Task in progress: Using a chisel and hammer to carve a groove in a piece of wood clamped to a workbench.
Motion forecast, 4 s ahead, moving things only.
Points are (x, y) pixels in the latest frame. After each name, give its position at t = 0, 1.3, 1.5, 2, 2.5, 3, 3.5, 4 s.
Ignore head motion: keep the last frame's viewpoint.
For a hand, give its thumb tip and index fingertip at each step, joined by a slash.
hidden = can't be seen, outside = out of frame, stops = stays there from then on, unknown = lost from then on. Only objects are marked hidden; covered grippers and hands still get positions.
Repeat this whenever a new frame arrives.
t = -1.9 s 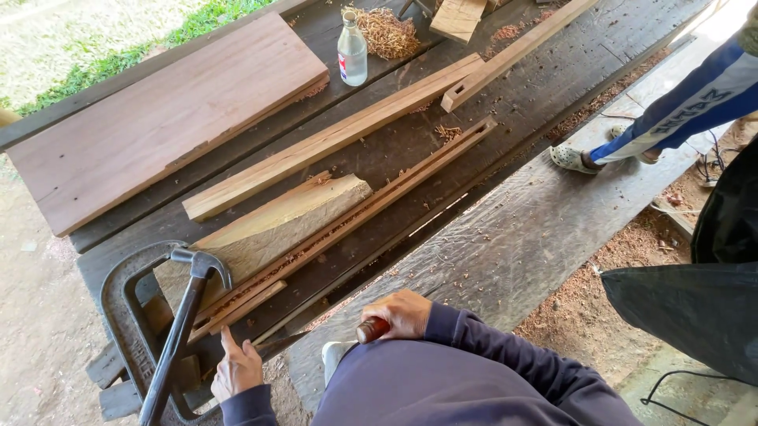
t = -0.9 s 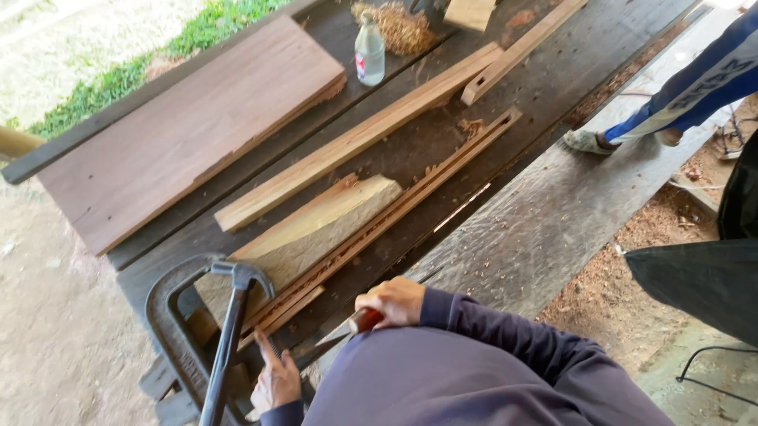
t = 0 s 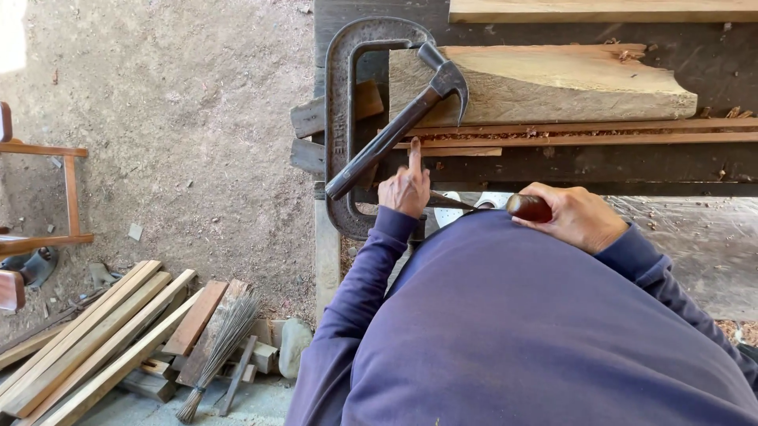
claw hammer with dark handle: (403, 123) (403, 106) (384, 104) (368, 115) (368, 115) (368, 115) (368, 115) (369, 124)
chisel with red-brown wooden handle: (533, 209) (428, 196) (415, 199) (370, 197) (350, 162) (352, 142) stops
left hand: (424, 173)/(408, 139) (403, 126)/(378, 118) (392, 121)/(367, 117) (316, 173)/(335, 162) (296, 139)/(302, 146) (316, 126)/(322, 128) (306, 127)/(314, 134) (348, 175)/(336, 158)
right hand: (519, 223)/(520, 202) (411, 248)/(386, 213) (400, 255)/(375, 219) (356, 248)/(326, 221) (320, 196)/(310, 157) (330, 160)/(316, 133) (333, 155)/(311, 129) (338, 160)/(312, 126)

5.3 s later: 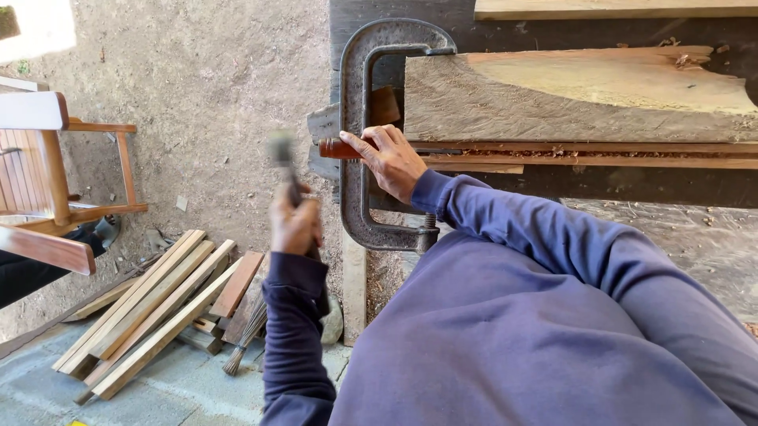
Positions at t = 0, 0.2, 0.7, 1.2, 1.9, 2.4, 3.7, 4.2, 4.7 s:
claw hammer with dark handle: (297, 204) (282, 204) (302, 201) (294, 216) (310, 215) (345, 219) (332, 214) (327, 221) (377, 216)
chisel with red-brown wooden handle: (385, 150) (388, 150) (409, 152) (395, 161) (403, 161) (418, 164) (429, 159) (438, 165) (445, 156)
left hand: (294, 199)/(285, 187) (317, 205)/(312, 196) (330, 203)/(325, 196) (319, 215)/(312, 207) (327, 212)/(319, 205) (347, 222)/(338, 215) (363, 225)/(356, 217) (357, 222)/(348, 217) (374, 221)/(365, 213)
right hand: (367, 163)/(346, 135) (369, 161)/(349, 133) (390, 160)/(369, 132) (371, 174)/(353, 146) (380, 174)/(363, 147) (389, 176)/(369, 150) (414, 174)/(390, 151) (420, 173)/(397, 151) (423, 164)/(401, 139)

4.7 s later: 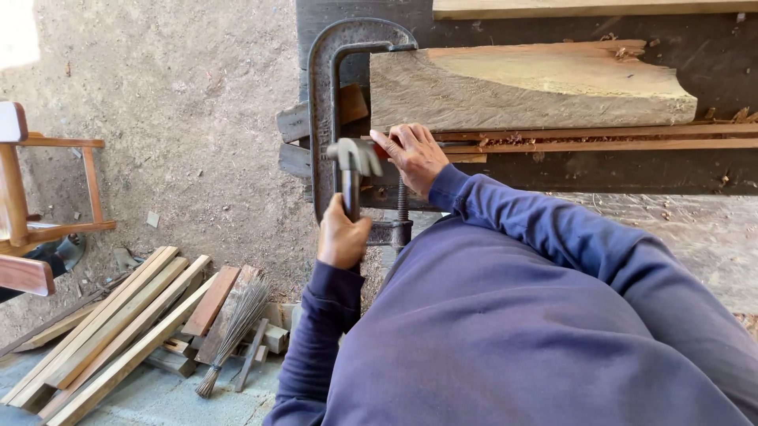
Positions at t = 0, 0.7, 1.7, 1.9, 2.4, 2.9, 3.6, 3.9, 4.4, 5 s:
claw hammer with dark handle: (351, 207) (296, 201) (323, 229) (336, 230) (334, 229) (278, 218) (353, 215) (314, 206) (329, 206) (340, 219)
chisel with red-brown wooden handle: (412, 148) (414, 147) (582, 121) (514, 129) (488, 129) (408, 155) (419, 156) (420, 156) (423, 158) (710, 128)
left hand: (348, 212)/(338, 204) (328, 208)/(321, 201) (343, 237)/(335, 229) (355, 236)/(346, 229) (356, 239)/(347, 231) (312, 218)/(305, 213) (353, 220)/(345, 213) (338, 212)/(328, 206) (346, 212)/(336, 207) (361, 229)/(353, 222)
right hand: (393, 158)/(370, 132) (396, 157)/(377, 127) (575, 106)/(607, 70) (510, 130)/(524, 103) (469, 139)/(476, 98) (390, 172)/(372, 138) (399, 173)/(379, 140) (401, 173)/(382, 142) (404, 172)/(387, 140) (661, 128)/(684, 108)

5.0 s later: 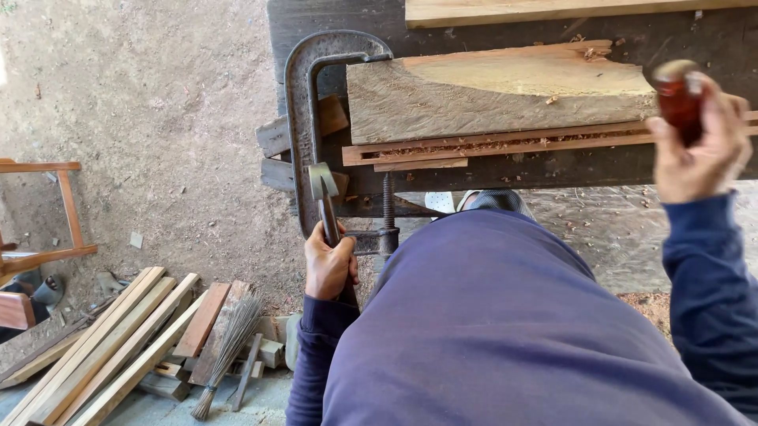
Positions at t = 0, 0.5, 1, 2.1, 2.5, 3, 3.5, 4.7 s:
claw hammer with dark handle: (329, 227) (325, 232) (304, 248) (308, 246) (298, 249) (295, 251) (269, 241) (321, 216)
chisel with red-brown wooden handle: (680, 121) (405, 198) (421, 189) (407, 194) (375, 185) (359, 173) (371, 153) (395, 158)
left hand: (351, 236)/(342, 229) (350, 240)/(342, 234) (324, 253)/(318, 246) (325, 249)/(320, 243) (321, 255)/(315, 249) (319, 256)/(311, 251) (297, 243)/(289, 237) (344, 225)/(335, 221)
right hand: (635, 123)/(654, 103) (398, 212)/(371, 199) (403, 209)/(374, 203) (393, 214)/(366, 206) (359, 210)/(329, 196) (339, 193)/(311, 175) (350, 166)/(330, 138) (375, 172)/(353, 146)

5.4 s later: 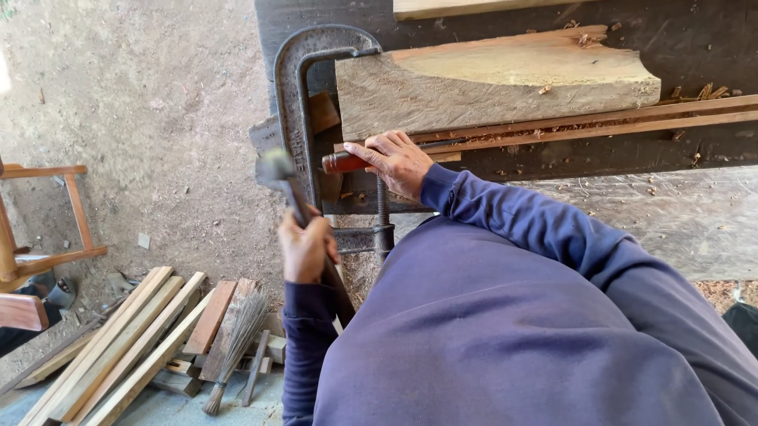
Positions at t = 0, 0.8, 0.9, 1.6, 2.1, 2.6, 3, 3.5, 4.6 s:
claw hammer with dark handle: (302, 218) (321, 231) (325, 233) (375, 211) (380, 215) (386, 216) (348, 237) (372, 243) (384, 245)
chisel with red-brown wooden handle: (386, 155) (402, 160) (405, 161) (669, 124) (684, 132) (604, 157) (673, 140) (528, 156) (405, 196)
left hand: (321, 221)/(313, 214) (344, 240)/(338, 231) (346, 243)/(341, 233) (391, 232)/(385, 223) (396, 237)/(390, 228) (399, 236)/(393, 226) (368, 250)/(362, 241) (380, 260)/(365, 256) (394, 263)/(372, 258)
right hand: (370, 170)/(347, 145) (386, 175)/(363, 147) (393, 179)/(373, 146) (663, 123)/(705, 96) (696, 137)/(737, 120) (585, 155)/(599, 149) (640, 149)/(696, 128) (515, 163)/(540, 148) (405, 231)/(393, 226)

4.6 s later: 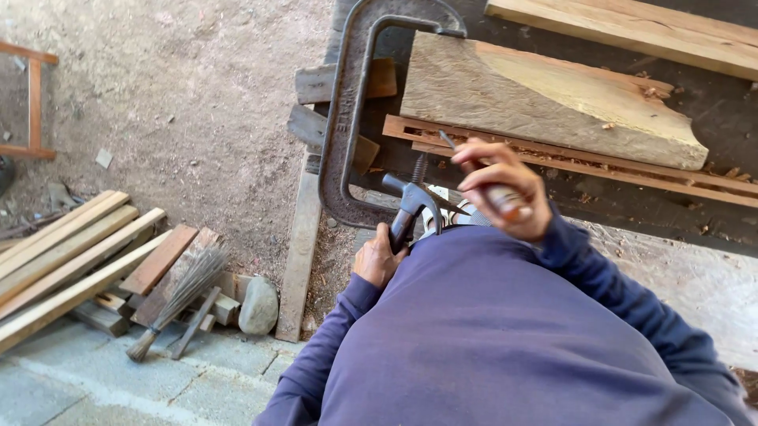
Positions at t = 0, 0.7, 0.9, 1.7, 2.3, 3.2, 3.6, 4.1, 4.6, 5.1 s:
claw hammer with dark handle: (400, 226) (403, 226) (402, 226) (402, 226) (402, 223) (403, 222) (402, 185) (544, 103) (524, 140) (524, 140)
chisel with red-brown wooden handle: (480, 175) (508, 133) (505, 128) (510, 129) (500, 138) (472, 150) (557, 147) (630, 169) (432, 127) (414, 111)
left hand: (405, 246)/(385, 236) (408, 245)/(389, 234) (407, 244)/(389, 235) (408, 243)/(390, 233) (409, 244)/(390, 233) (408, 243)/(393, 231) (414, 203)/(399, 195) (538, 126)/(525, 110) (479, 143)/(432, 46) (397, 101)/(406, 55)
right hand: (462, 211)/(459, 201) (520, 148)/(539, 116) (517, 142)/(537, 110) (523, 142)/(544, 111) (513, 154)/(536, 122) (476, 163)/(486, 139) (571, 168)/(613, 141) (614, 183)/(665, 147) (434, 143)/(423, 108) (394, 135)/(386, 109)

